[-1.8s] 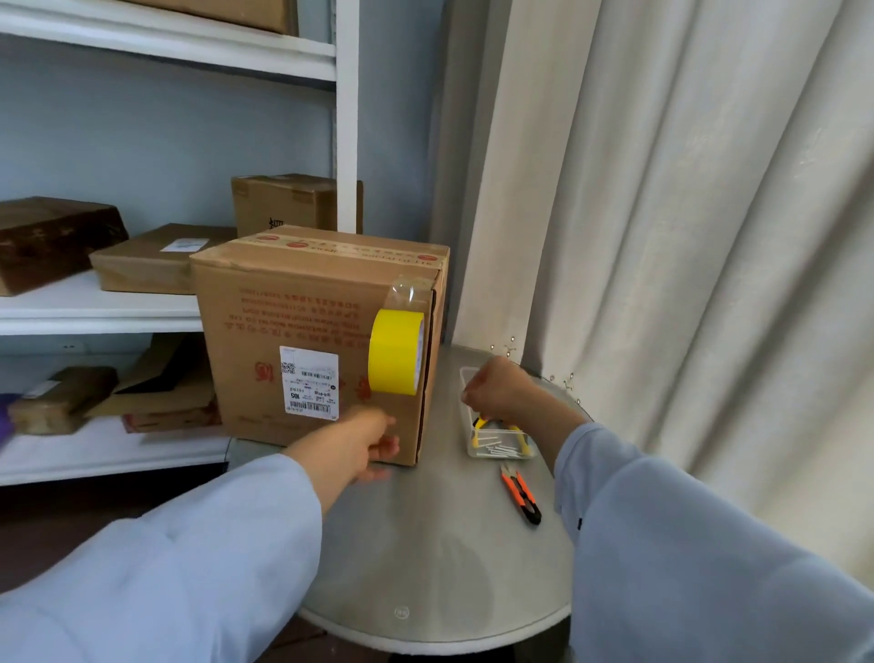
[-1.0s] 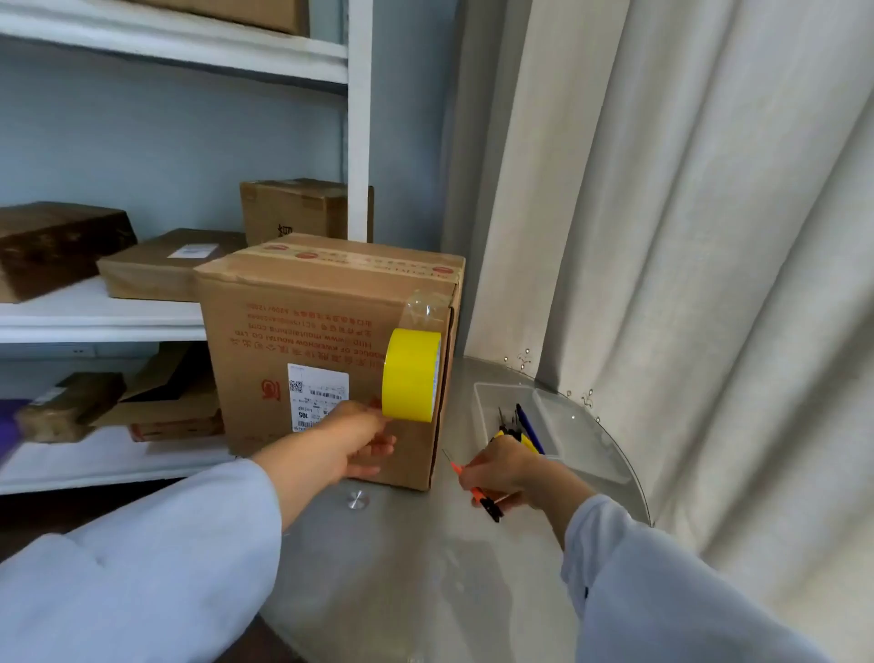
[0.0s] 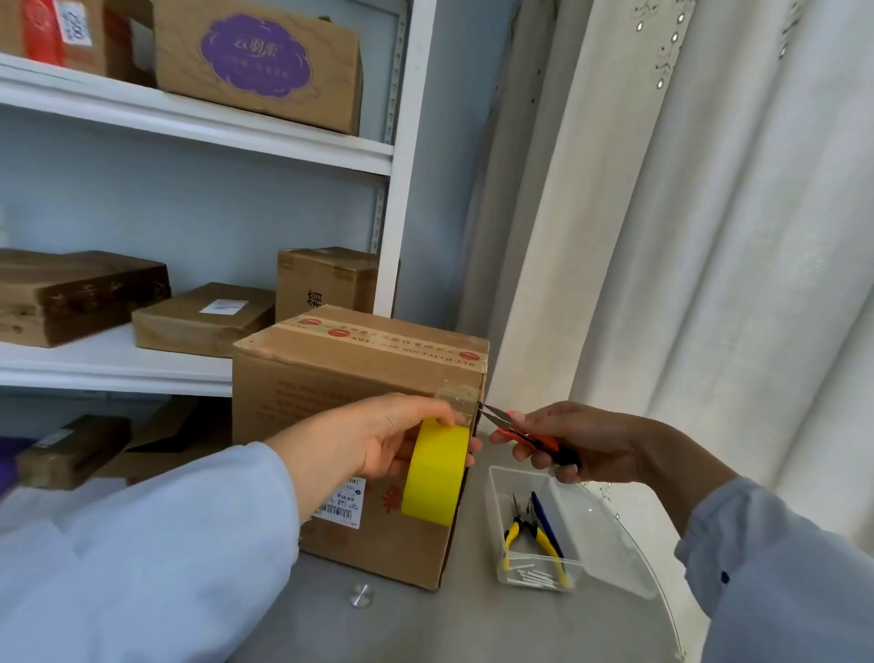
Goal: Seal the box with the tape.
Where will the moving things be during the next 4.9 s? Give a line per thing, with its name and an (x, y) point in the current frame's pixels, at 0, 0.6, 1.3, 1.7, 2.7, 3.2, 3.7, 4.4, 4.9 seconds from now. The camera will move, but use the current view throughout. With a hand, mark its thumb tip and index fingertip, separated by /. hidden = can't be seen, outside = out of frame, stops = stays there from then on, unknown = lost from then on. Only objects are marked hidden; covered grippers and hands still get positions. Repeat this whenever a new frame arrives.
large cardboard box with red print: (358, 440) (358, 440) (358, 440) (358, 440) (379, 452) (373, 456) (379, 465) (407, 477) (387, 470)
yellow tape roll: (436, 472) (430, 471) (426, 472) (423, 468) (411, 463) (286, 459) (284, 452) (350, 498) (423, 517)
orange and black snips: (533, 437) (511, 411) (499, 407) (490, 356) (499, 371) (443, 377) (409, 370) (444, 396) (471, 391)
left hand: (463, 425)/(473, 426) (462, 414)/(467, 424) (452, 405)/(464, 424) (449, 404)/(458, 424) (456, 396)/(460, 421) (339, 385)/(350, 411) (329, 364)/(340, 397) (397, 417)/(418, 448) (457, 418)/(467, 452)
right hand: (508, 418)/(489, 448) (482, 401)/(476, 431) (467, 401)/(469, 424) (475, 368)/(483, 368) (482, 377)/(488, 380) (430, 376)/(437, 366) (389, 373)/(394, 367) (420, 401)/(426, 380) (455, 410)/(452, 388)

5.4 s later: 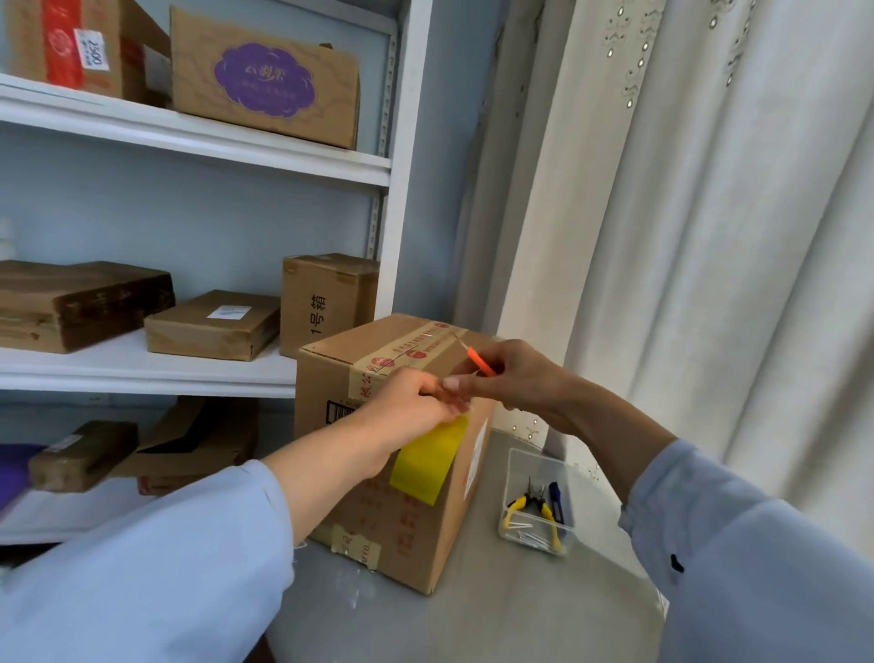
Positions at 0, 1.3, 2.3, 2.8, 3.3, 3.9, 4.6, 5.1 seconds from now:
yellow tape roll: (429, 458) (409, 464) (425, 455) stops
orange and black snips: (481, 362) (459, 352) (474, 353) (469, 360) (484, 362) (486, 374) (524, 418) (506, 410)
left hand: (463, 407)/(472, 403) (450, 409)/(445, 412) (457, 391)/(458, 403) (454, 396)/(455, 404) (455, 396)/(457, 408) (456, 395)/(457, 412) (457, 408)/(457, 416) (457, 410)/(455, 409)
right hand: (450, 379)/(453, 381) (438, 368)/(441, 372) (459, 374)/(461, 371) (451, 379)/(455, 373) (472, 377)/(466, 381) (462, 381)/(472, 388) (494, 405)/(488, 439) (470, 403)/(468, 426)

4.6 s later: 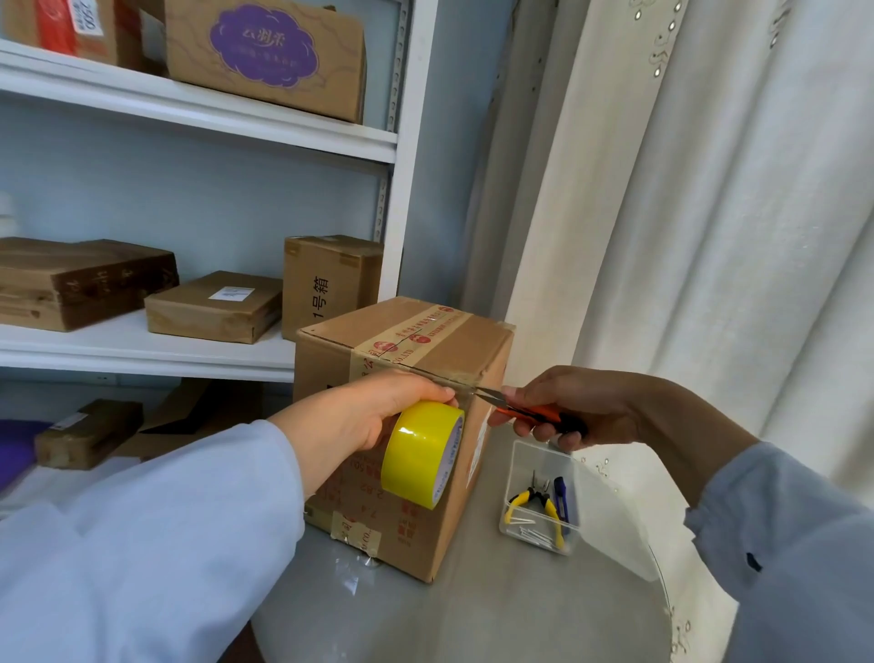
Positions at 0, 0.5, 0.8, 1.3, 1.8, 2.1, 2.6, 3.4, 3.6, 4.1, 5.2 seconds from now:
large cardboard box with red print: (400, 435) (400, 435) (400, 435) (400, 435) (400, 435) (400, 435) (397, 429) (406, 425) (418, 430) (412, 435) (401, 433)
yellow tape roll: (422, 454) (422, 453) (421, 453) (421, 452) (417, 453) (411, 460) (327, 426) (310, 431) (319, 413) (370, 449) (322, 456)
orange and black snips: (530, 411) (511, 402) (505, 398) (486, 383) (468, 369) (471, 370) (482, 364) (470, 355) (444, 346) (429, 340) (400, 332)
left hand: (457, 399)/(458, 407) (457, 401)/(455, 400) (456, 398)/(458, 403) (453, 389)/(455, 400) (449, 391)/(448, 390) (448, 399)/(453, 408) (384, 381)/(379, 393) (361, 379)/(353, 402) (369, 366)/(364, 385) (407, 389)/(408, 394) (387, 392)/(367, 399)
right hand: (498, 397)/(490, 433) (471, 393)/(469, 418) (468, 387)/(469, 416) (484, 379)/(497, 393) (446, 370)/(462, 349) (448, 369)/(467, 348) (463, 364)/(464, 351) (454, 352)/(465, 354) (421, 344)/(430, 338) (415, 345)/(412, 349) (364, 356)/(374, 350)

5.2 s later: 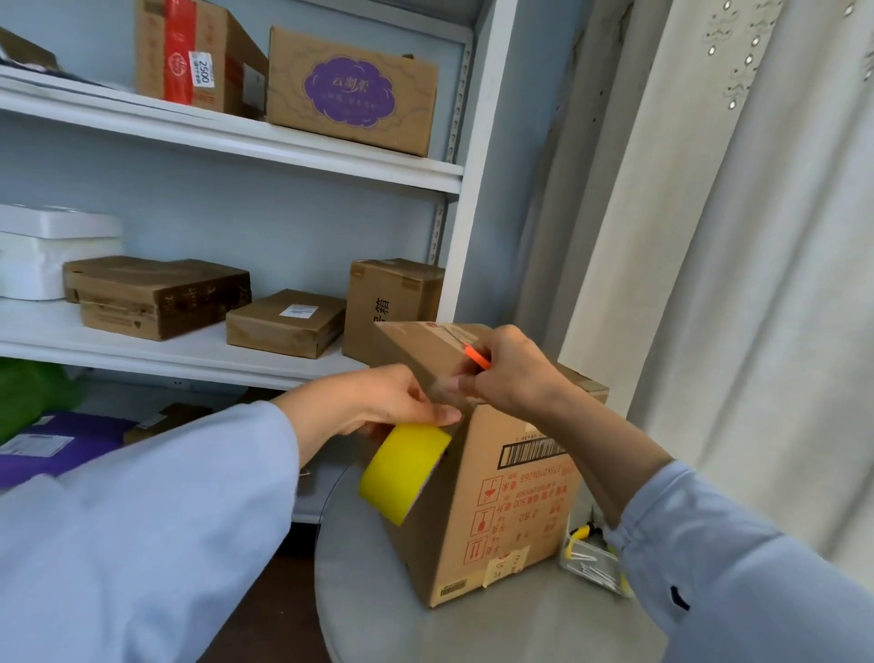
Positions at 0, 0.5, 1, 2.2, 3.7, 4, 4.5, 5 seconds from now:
large cardboard box with red print: (481, 458) (481, 458) (471, 449) (443, 461) stops
yellow tape roll: (404, 472) (403, 471) (402, 422) (543, 538) (536, 522) (495, 490) (492, 484) (488, 489)
orange and black snips: (477, 357) (475, 339) (518, 363) (608, 387) (575, 397) (568, 405) (601, 417) (589, 435)
left hand: (466, 414)/(445, 420) (454, 415)/(442, 428) (455, 392)/(450, 396) (578, 464)/(567, 472) (559, 452)/(555, 458) (523, 429)/(521, 435) (520, 419)/(526, 434) (525, 431)/(521, 433)
right hand: (443, 379)/(451, 372) (444, 363)/(452, 360) (468, 372)/(482, 371) (562, 419)/(580, 420) (533, 399)/(565, 409) (526, 408)/(536, 413) (566, 400)/(550, 422) (551, 419)/(543, 453)

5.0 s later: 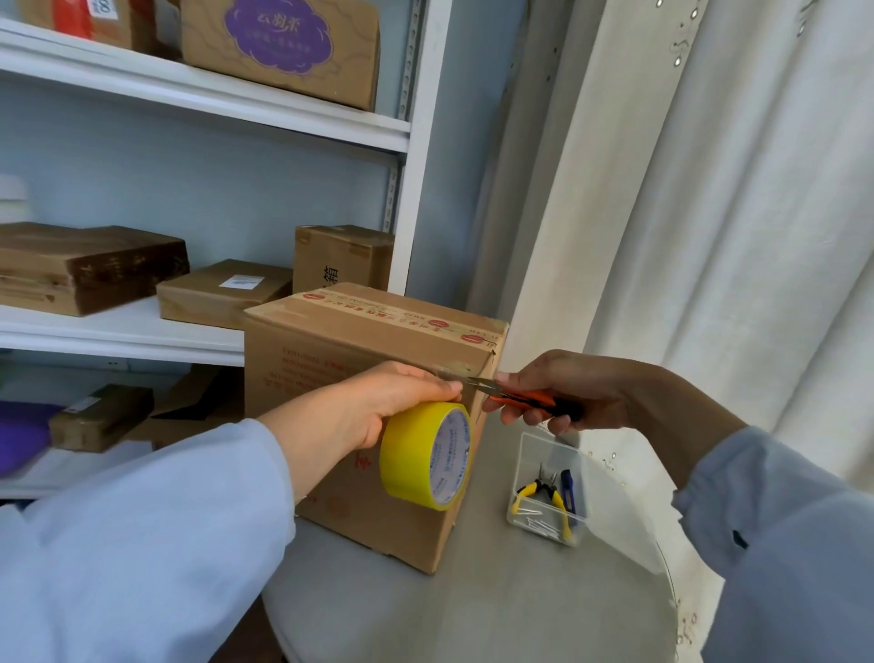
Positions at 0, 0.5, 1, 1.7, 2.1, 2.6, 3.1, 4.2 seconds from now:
large cardboard box with red print: (373, 421) (373, 421) (373, 421) (365, 423) (368, 424) (363, 429) (375, 414) (413, 429)
yellow tape roll: (426, 454) (422, 452) (418, 453) (368, 421) (358, 438) (350, 446) (334, 403) (324, 445)
orange and black snips: (527, 396) (515, 391) (499, 348) (460, 354) (440, 357) (443, 380) (468, 344) (454, 358)
left hand: (464, 394)/(461, 397) (458, 383)/(461, 396) (454, 382)/(457, 395) (419, 359)/(417, 377) (409, 376)/(402, 389) (400, 384)/(383, 406) (363, 346)/(364, 358) (385, 398)/(372, 415)
right hand: (490, 381)/(483, 416) (472, 377)/(470, 402) (459, 317)/(458, 339) (437, 342)/(447, 355) (416, 347)/(436, 350) (419, 375)/(438, 370) (455, 337)/(464, 340) (440, 320)/(418, 338)

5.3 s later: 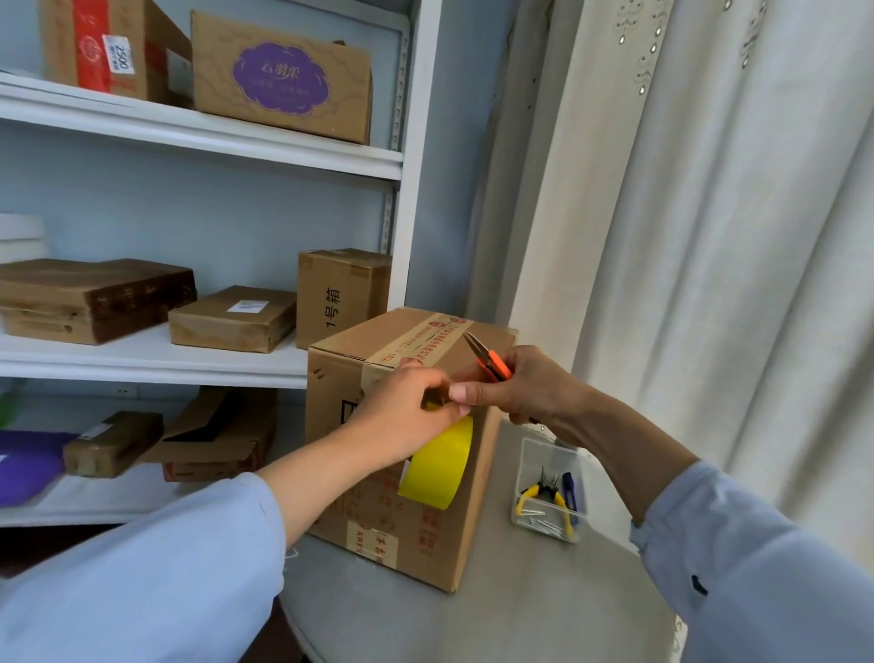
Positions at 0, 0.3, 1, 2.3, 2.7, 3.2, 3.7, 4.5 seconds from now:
yellow tape roll: (437, 462) (436, 460) (430, 459) (453, 454) (450, 455) (446, 454) stops
orange and black snips: (497, 364) (499, 363) (492, 332) (503, 340) (499, 345) (493, 346) (499, 336) (496, 350)
left hand: (470, 404)/(467, 403) (473, 405)/(466, 404) (476, 397)/(460, 396) (481, 384)/(480, 405) (479, 390)/(477, 410) (476, 389)/(474, 406) (476, 379)/(471, 390) (472, 386)/(472, 403)
right hand: (445, 393)/(450, 395) (454, 388)/(455, 393) (452, 358)/(456, 358) (477, 371)/(484, 373) (473, 374)/(482, 368) (473, 374)/(484, 373) (475, 364)/(481, 362) (477, 371)/(475, 367)

